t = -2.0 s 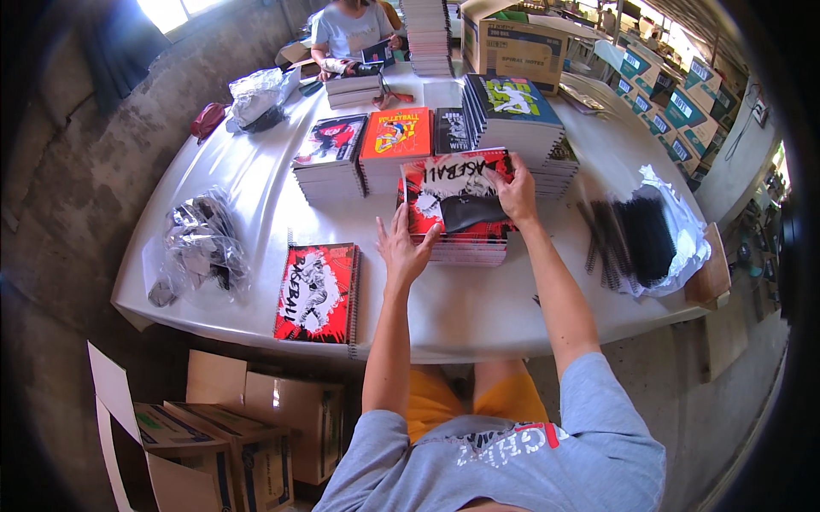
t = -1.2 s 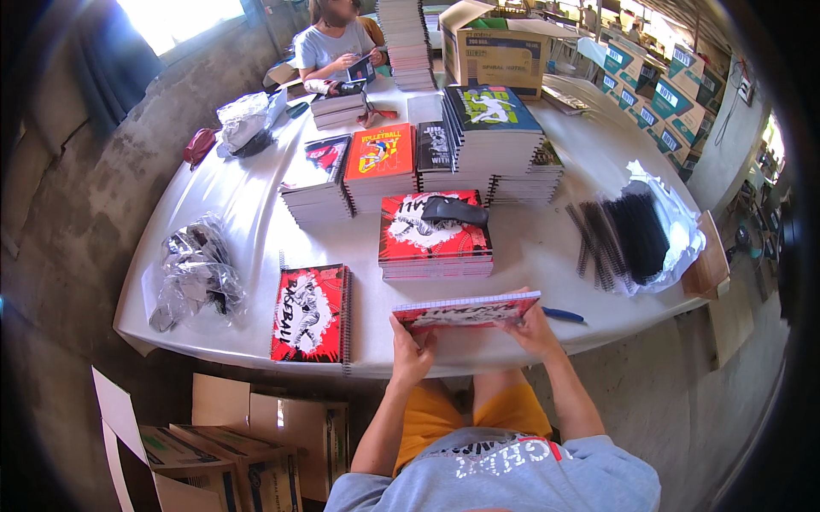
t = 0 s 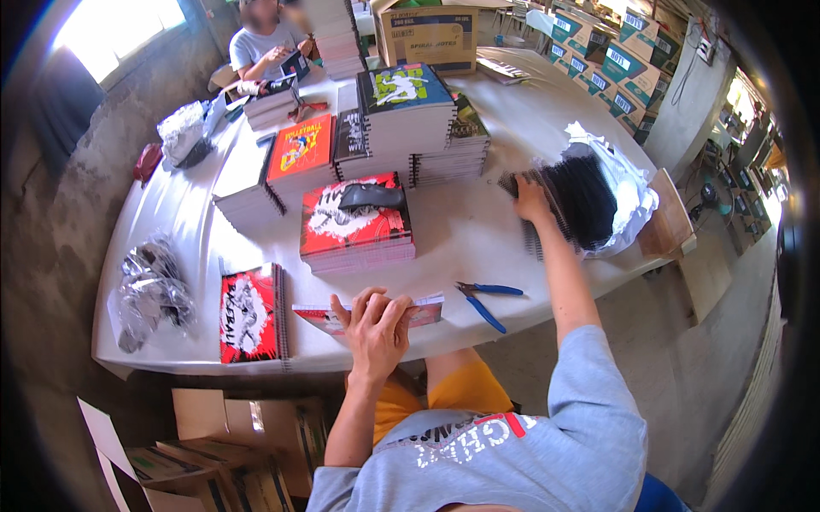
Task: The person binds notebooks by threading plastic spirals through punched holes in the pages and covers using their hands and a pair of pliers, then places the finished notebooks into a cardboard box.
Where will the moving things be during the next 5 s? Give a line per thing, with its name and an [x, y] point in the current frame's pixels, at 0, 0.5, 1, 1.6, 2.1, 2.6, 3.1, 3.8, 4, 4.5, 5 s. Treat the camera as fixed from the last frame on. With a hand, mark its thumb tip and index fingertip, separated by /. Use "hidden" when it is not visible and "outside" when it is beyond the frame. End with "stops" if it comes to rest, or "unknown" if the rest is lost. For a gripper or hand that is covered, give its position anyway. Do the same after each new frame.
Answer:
black plastic spiral coil: hidden [517, 146] [478, 285] [487, 308] [508, 336] [454, 307] [484, 329] [474, 328] [472, 322] [469, 323] [447, 319]
black rubber pad: [372, 197] [372, 197] [372, 197] [372, 197] [372, 197] [372, 197] [360, 192] [441, 298] [414, 306] [403, 295] [433, 299]
left hand: [407, 305]/[406, 299] [423, 307]/[406, 291] [429, 307]/[410, 304] [429, 309]/[407, 314] [431, 306]/[407, 308] [432, 306]/[409, 309] [429, 329]/[401, 313] [424, 321]/[382, 328] [420, 326]/[378, 331] [429, 327]/[382, 320] [426, 324]/[364, 292]
right hand: [515, 200]/[522, 180] [526, 162]/[506, 128] [458, 291]/[442, 281] [458, 298]/[441, 294] [456, 299]/[445, 285] [456, 293]/[438, 291] [378, 199]/[371, 181] [456, 301]/[449, 298] [443, 296]/[427, 293] [444, 295]/[435, 292] [414, 294]/[406, 292]

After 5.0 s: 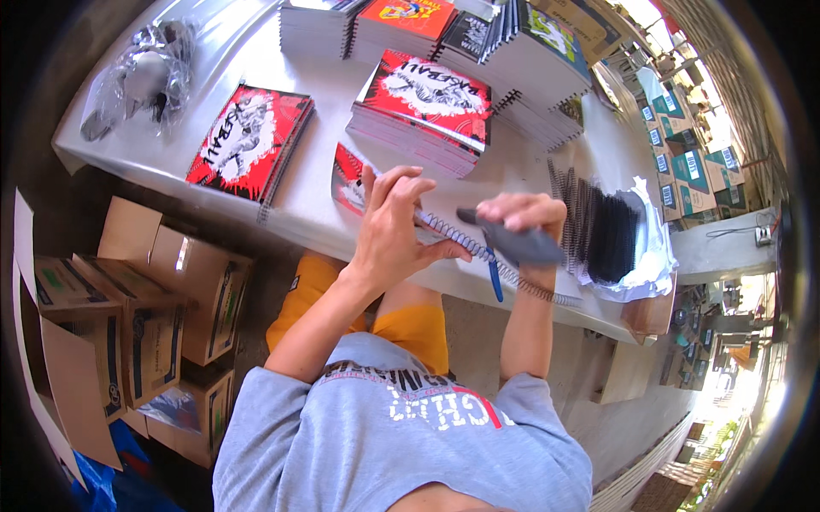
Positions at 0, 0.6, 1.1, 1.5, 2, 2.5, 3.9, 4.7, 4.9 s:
red baseball notebook: [397, 209] [427, 226] [430, 233] [427, 228] [432, 230] [412, 161] [432, 190] [351, 182] [277, 154]
black plastic spiral coil: [493, 262] [484, 238] [477, 239] [461, 229] [453, 222] [438, 141] [453, 171] [353, 135] [267, 102]
black rubber pad: [515, 238] [438, 182] [473, 173] [420, 160] [402, 138] [462, 95] stops
blue-handled pliers: [496, 271] [496, 271] [496, 271] [496, 271] [496, 271] [493, 247] [453, 263] stops
left hand: [459, 252]/[430, 181] [434, 225]/[383, 180] [426, 220]/[372, 164] [423, 215]/[363, 155] [414, 203]/[353, 160] [371, 174]/[363, 158] [398, 208]/[353, 177] [256, 179]/[229, 158] [183, 186]/[169, 184]
right hand: [478, 217]/[472, 211] [463, 192]/[452, 173] [461, 203]/[448, 188] [436, 185]/[413, 163] [447, 143]/[427, 125] [490, 240]/[517, 214] [424, 282]/[453, 224] [441, 213]/[475, 169] [376, 132]/[380, 114]

